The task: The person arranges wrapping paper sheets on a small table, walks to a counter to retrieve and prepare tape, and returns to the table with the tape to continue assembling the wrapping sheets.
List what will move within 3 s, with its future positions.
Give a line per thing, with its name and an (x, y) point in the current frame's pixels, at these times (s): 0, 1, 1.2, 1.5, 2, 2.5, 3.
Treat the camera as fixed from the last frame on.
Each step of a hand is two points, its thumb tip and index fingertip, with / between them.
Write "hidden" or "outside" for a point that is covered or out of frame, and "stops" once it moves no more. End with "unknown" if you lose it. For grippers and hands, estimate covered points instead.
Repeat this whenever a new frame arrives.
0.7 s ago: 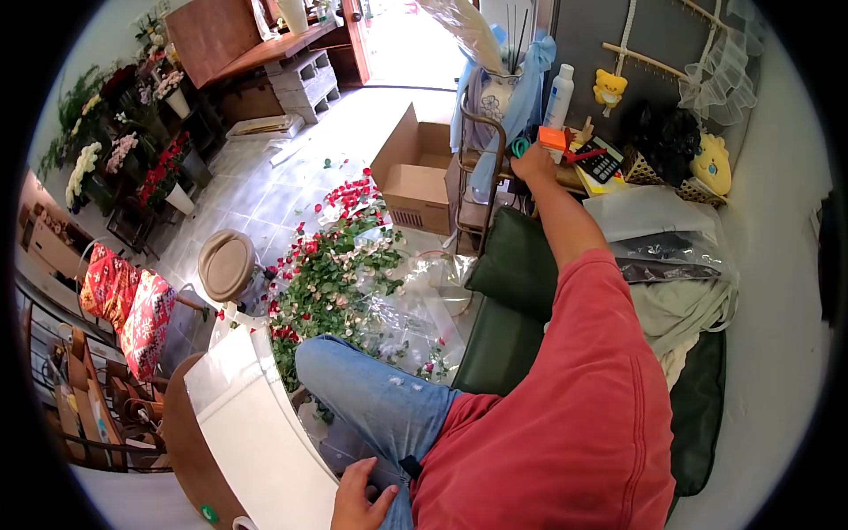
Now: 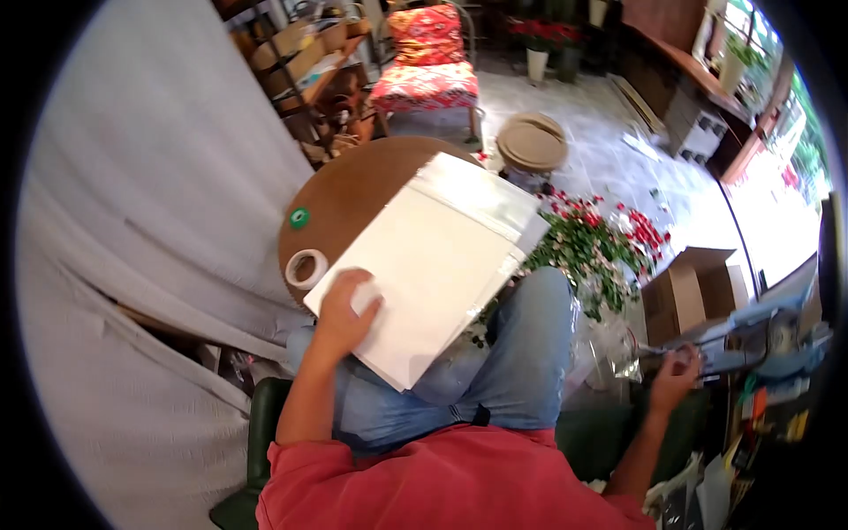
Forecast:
small green tape roll: (299, 217) (298, 213) (292, 205) (302, 230) (595, 342) (727, 434) hidden
stack of white wrapping sheets: (427, 265) (397, 265) (388, 262) (397, 255) (452, 264) (472, 265) (461, 256)
left hand: (373, 301)/(365, 280) (306, 216)/(294, 213) (299, 210)/(289, 213) (305, 245)/(297, 225) (391, 318)/(395, 289) (406, 304)/(408, 277) (396, 310)/(402, 287)
right hand: (671, 354)/(684, 344) (427, 316)/(425, 327) (413, 316)/(417, 336) (403, 324)/(415, 347) (602, 344)/(601, 341) (731, 435)/(727, 440) (727, 427)/(725, 428)

